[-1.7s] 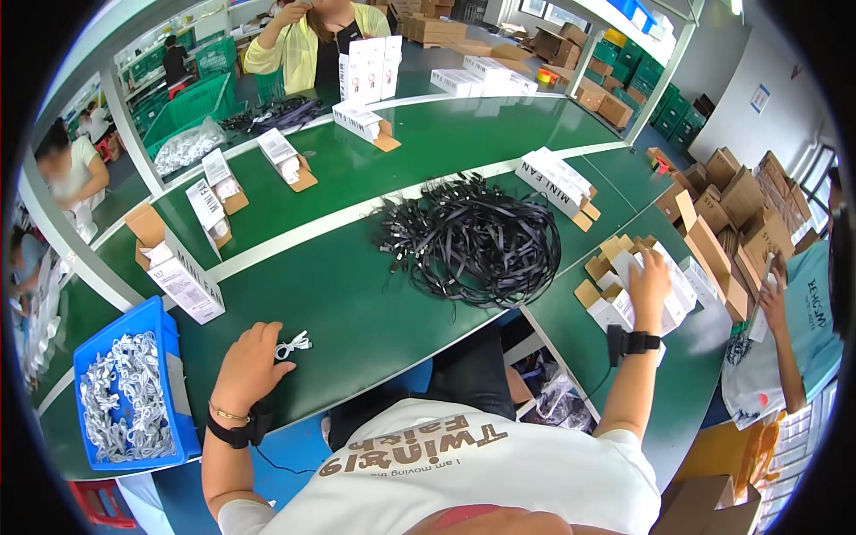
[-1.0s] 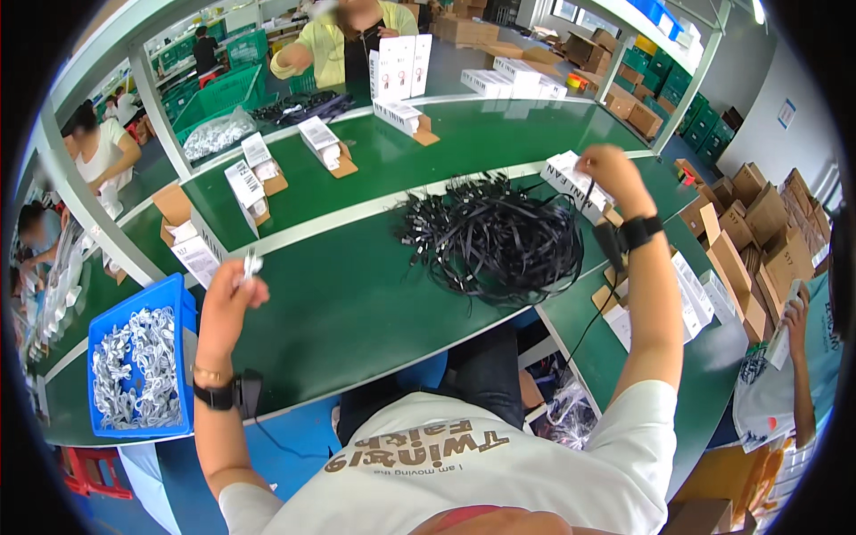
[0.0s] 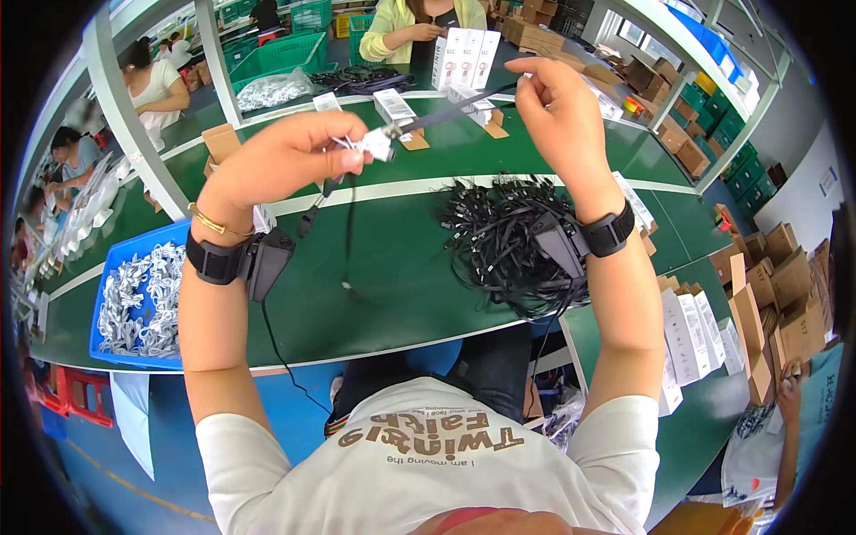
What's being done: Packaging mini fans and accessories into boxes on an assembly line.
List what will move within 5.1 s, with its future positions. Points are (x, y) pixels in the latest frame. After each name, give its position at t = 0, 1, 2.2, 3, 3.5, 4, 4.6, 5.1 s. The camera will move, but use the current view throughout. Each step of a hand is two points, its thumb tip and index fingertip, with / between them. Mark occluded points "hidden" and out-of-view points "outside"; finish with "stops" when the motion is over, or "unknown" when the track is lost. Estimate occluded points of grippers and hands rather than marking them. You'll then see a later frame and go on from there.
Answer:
coiled white cable: (372, 143) (401, 176) (355, 201) (416, 235) (415, 221) (411, 272) (234, 136) (253, 179)
black lanyard: (435, 116) (361, 216) (403, 231) (485, 198) (421, 252) (398, 270) (236, 144) (258, 183)
white mini fan box: (235, 167) (235, 167) (235, 167) (235, 167) (235, 167) (235, 167) (203, 177) (245, 191)
left hand: (361, 150)/(367, 151) (386, 187)/(387, 180) (354, 218)/(357, 216) (415, 248)/(422, 248) (407, 237)/(405, 229) (377, 260)/(372, 254) (257, 200)/(215, 179) (276, 220)/(246, 185)
right hand: (519, 87)/(514, 72) (441, 176)/(436, 170) (423, 243)/(423, 257) (494, 194)/(480, 190) (424, 275)/(425, 264) (399, 248)/(391, 243) (234, 152)/(230, 142) (261, 188)/(257, 179)

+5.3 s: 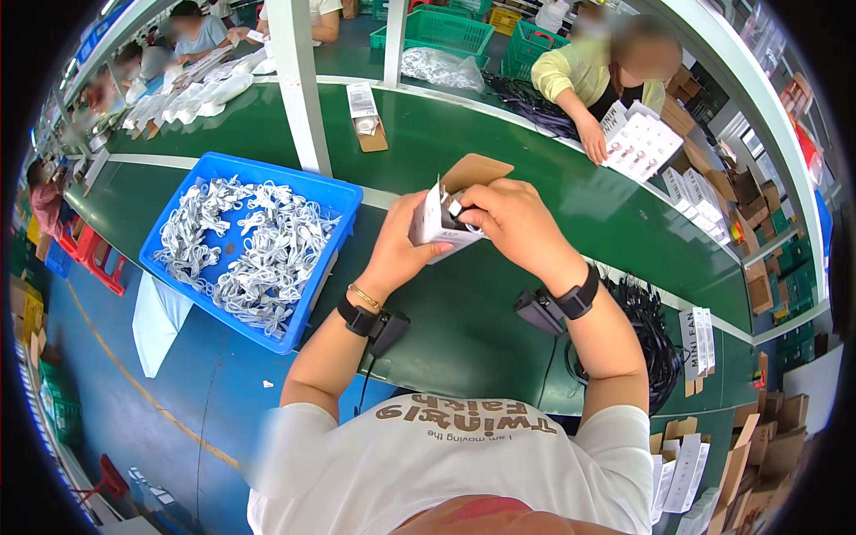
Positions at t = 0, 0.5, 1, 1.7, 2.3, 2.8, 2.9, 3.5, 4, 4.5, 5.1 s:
white mini fan box: (449, 218) (487, 259) (571, 278) (694, 451) (699, 467) (699, 467) (699, 467) hidden hidden hidden hidden
white mini fan box: (365, 115) (365, 115) (365, 115) (394, 108) (434, 135) (507, 230) (511, 226) (496, 205) stops
black lanyard: hidden hidden hidden hidden hidden (685, 370) (690, 364) (752, 323) (745, 325) (702, 293) (694, 230)
left hand: (448, 250)/(431, 192) (487, 287)/(476, 226) (541, 306)/(548, 245) (396, 138)/(403, 129) (423, 94)/(419, 91) (488, 185)/(489, 178) (489, 189)/(490, 182) (539, 200)/(546, 184) (644, 289)/(655, 274) (647, 299)/(642, 297) (681, 188)/(671, 185)
right hand: (473, 213)/(468, 198) (510, 273)/(503, 258) (544, 310)/(579, 276) (672, 478)/(715, 460) (680, 402)/(688, 394) (695, 385)/(697, 390) (704, 377)/(705, 378) (795, 309)/(800, 297) (761, 284)/(762, 271) (708, 292)/(708, 275) (733, 263)/(720, 258)

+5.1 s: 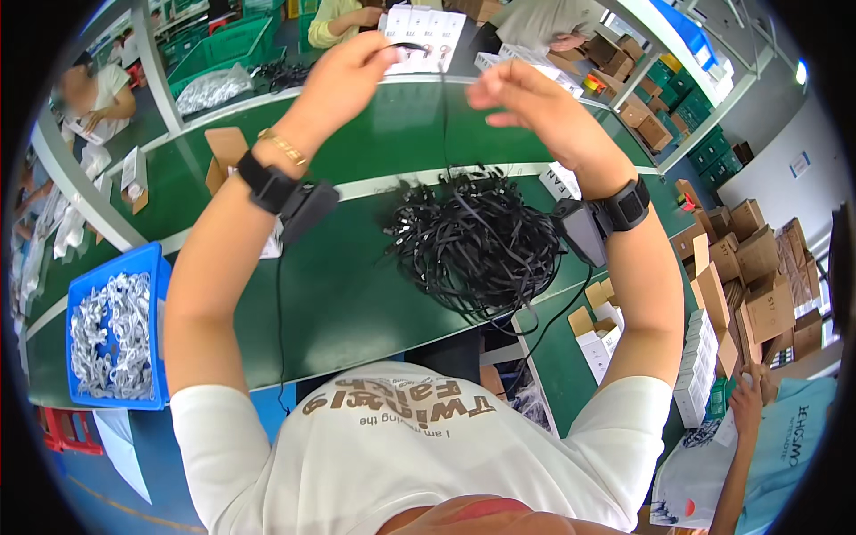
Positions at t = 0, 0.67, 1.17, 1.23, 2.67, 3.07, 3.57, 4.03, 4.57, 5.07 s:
black lanyard: (439, 80) (509, 158) (440, 149) (444, 139) (366, 181) (384, 173) (352, 211) (293, 240) (353, 243) (317, 286)
left hand: (389, 52)/(383, 57) (504, 128)/(521, 143) (439, 78)/(448, 88) (442, 51)/(451, 60) (354, 176)/(353, 181) (368, 168)/(369, 177) (345, 219)/(343, 221) (279, 282)/(280, 283) (114, 316)/(114, 312) (249, 264)/(240, 246)
right hand: (491, 79)/(479, 86) outside (512, 280)/(520, 260) (510, 293)/(519, 276) outside (396, 189)/(383, 175) (385, 177)/(381, 141) (304, 207)/(309, 218) (350, 194)/(334, 197) (300, 253)/(295, 249)

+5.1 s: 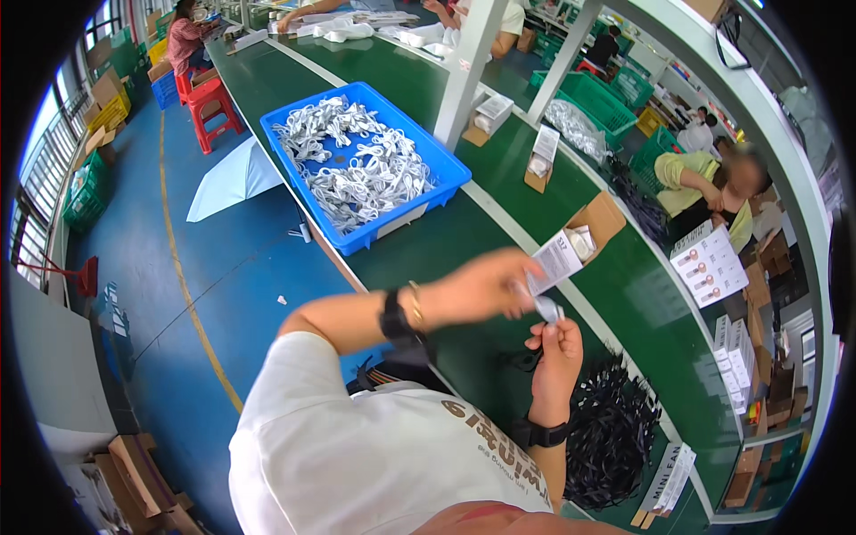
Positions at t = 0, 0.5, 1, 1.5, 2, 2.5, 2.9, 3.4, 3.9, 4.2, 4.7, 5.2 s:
white mini fan box: (571, 249) (571, 249) (571, 249) (571, 249) (573, 270) (583, 287) (584, 291) (621, 426) (626, 473) outside outside outside
black lanyard: (528, 356) (530, 337) (532, 342) (596, 256) (583, 276) (583, 291) hidden hidden hidden hidden hidden hidden
coiled white cable: (544, 306) (551, 318) (545, 335) (613, 266) (582, 268) (584, 287) hidden hidden hidden hidden hidden hidden
white mini fan box: (542, 156) (542, 156) (542, 156) (542, 156) (542, 156) (542, 156) (542, 156) (542, 156) (542, 156) (542, 156) (542, 156) (607, 217)
white mini fan box: (490, 118) (490, 118) (490, 118) (490, 118) (490, 118) (490, 118) (490, 118) (490, 118) (490, 118) (490, 118) (490, 118) (590, 202)
white mini fan box: hidden (481, 124) (481, 124) (481, 124) (481, 124) (481, 124) (481, 124) (481, 124) (481, 124) (481, 124) (520, 157) (564, 197)
left hand: (527, 294)/(534, 276) (544, 316)/(543, 310) (538, 325)/(539, 321) (574, 266)/(593, 252) (562, 289)/(588, 243) (564, 312)/(596, 264) (572, 311)/(596, 261) (595, 429)/(640, 400) (621, 412)/(652, 398) (565, 187)/(566, 171) (520, 153)/(512, 142) (563, 201)/(562, 187)
right hand: (548, 327)/(547, 320) (526, 359)/(528, 347) (538, 365)/(538, 353) (589, 262)/(600, 235) (582, 286)/(585, 270) (587, 303)/(592, 296) (579, 315)/(592, 295) (592, 447)/(622, 437) (623, 508)/(636, 489) outside (665, 447)/(683, 433) (606, 226)/(610, 233)

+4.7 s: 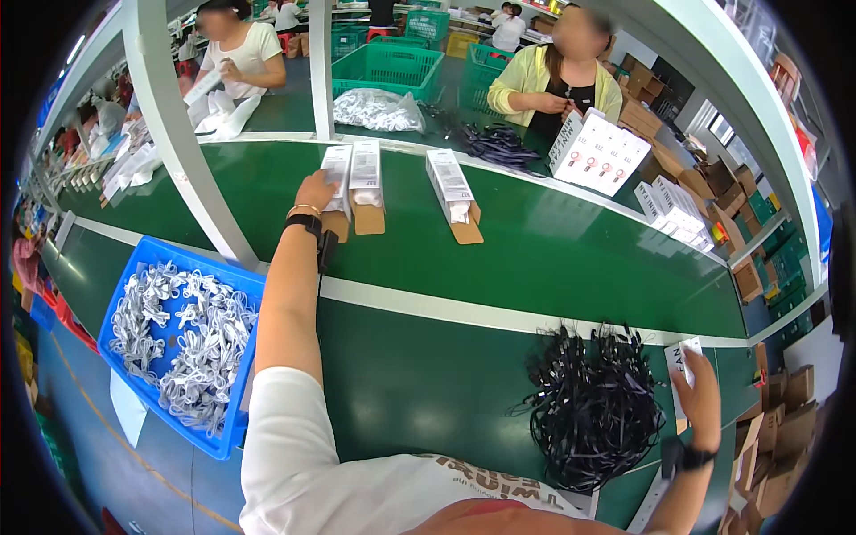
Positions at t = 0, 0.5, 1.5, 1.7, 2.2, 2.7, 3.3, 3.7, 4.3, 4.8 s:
white mini fan box: (453, 193) (459, 191) (480, 247) (480, 247) (479, 261) (497, 259) (463, 291) (437, 306) (457, 317) (457, 317)
white mini fan box: (365, 182) (431, 194) (501, 224) (501, 224) (484, 219) (481, 225) (414, 274) (391, 307) (400, 317) (400, 317)
white mini fan box: (334, 185) (394, 195) (510, 193) (510, 196) (471, 199) (468, 199) (365, 265) (344, 314) stops
left hand: (331, 184)/(317, 176) (402, 204)/(393, 188) (482, 187)/(474, 177) (498, 196)/(486, 180) (466, 208)/(440, 196) (465, 206)/(444, 203) (349, 313)/(347, 261) (334, 359)/(324, 307) (464, 515)/(487, 459) unknown
right hand: (667, 375)/(679, 348) (464, 193)/(474, 193) (458, 299)/(452, 277) (466, 282)/(461, 278) (517, 215)/(521, 208) (516, 260)/(510, 264) (461, 354)/(488, 293) (476, 393)/(484, 331) (697, 406)/(698, 400) (692, 393)/(695, 384)

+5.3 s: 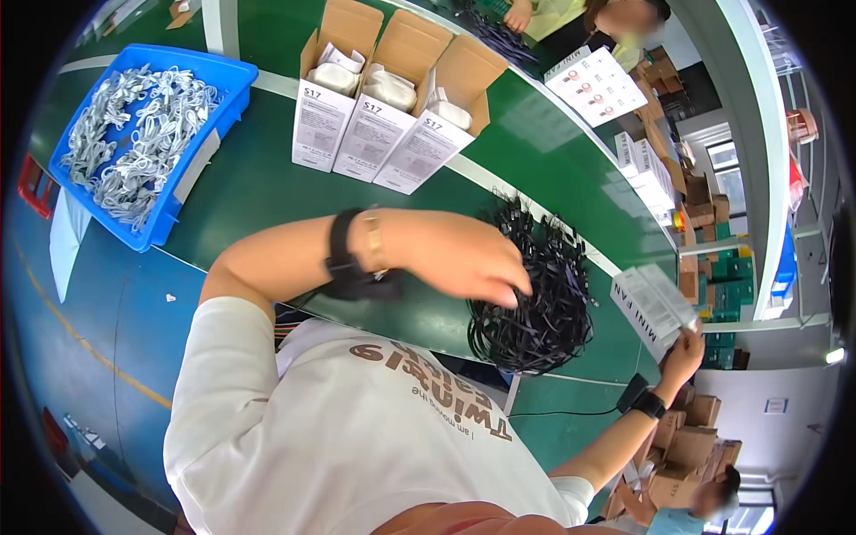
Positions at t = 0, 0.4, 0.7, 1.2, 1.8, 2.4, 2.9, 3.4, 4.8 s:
pair of white mini fan boxes: (655, 309) (554, 192) (507, 181) (520, 165) stops
black lanyard: hidden hidden hidden (520, 264) (538, 283) (522, 291) (550, 259) (545, 265) (513, 252)
left hand: (494, 313)/(510, 293) (459, 272)/(462, 268) (451, 254)/(449, 254) (506, 227)/(509, 227) (512, 276)/(525, 269) (504, 272)/(538, 269) (499, 282)/(516, 272) (505, 231)/(507, 220) (186, 117)/(180, 108)
right hand: (681, 337)/(686, 329) (635, 196)/(630, 182) (555, 180)/(540, 165) (513, 319)/(523, 307) (519, 303)/(526, 296) (544, 294)/(555, 267) (503, 305)/(507, 268) (571, 321)/(573, 313) (533, 271)/(524, 256)

